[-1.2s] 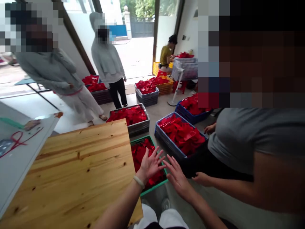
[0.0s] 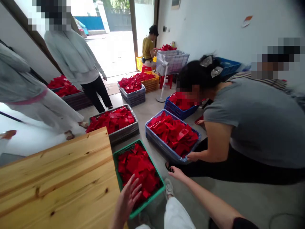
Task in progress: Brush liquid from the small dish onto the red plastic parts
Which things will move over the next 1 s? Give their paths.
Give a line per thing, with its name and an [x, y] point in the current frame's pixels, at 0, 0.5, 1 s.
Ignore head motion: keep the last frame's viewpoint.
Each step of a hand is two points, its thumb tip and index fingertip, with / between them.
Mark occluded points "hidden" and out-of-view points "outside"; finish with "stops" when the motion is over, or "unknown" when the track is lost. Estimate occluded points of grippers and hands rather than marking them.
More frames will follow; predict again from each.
left hand: [130, 180]/[133, 175] [144, 159]/[144, 159] [149, 149]/[149, 151]
right hand: [166, 171]/[168, 168] [171, 157]/[172, 154] [169, 154]/[170, 152]

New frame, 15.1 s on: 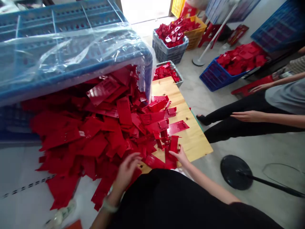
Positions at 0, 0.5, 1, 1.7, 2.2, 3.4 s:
small bunch of red plastic parts: [172, 152] [180, 152] [143, 123] hidden hidden hidden
flat red plastic part: [134, 176] [134, 176] [134, 179] [125, 175] hidden hidden
left hand: [137, 161]/[135, 155] [161, 159]/[161, 159] [137, 190]/[136, 180] [117, 182]/[125, 173] [40, 129]/[37, 123] [118, 161]/[121, 154]
right hand: [171, 147]/[172, 145] [178, 148]/[178, 149] [141, 135]/[148, 118] [174, 132]/[176, 126] [176, 133]/[178, 131] [151, 160]/[153, 156]

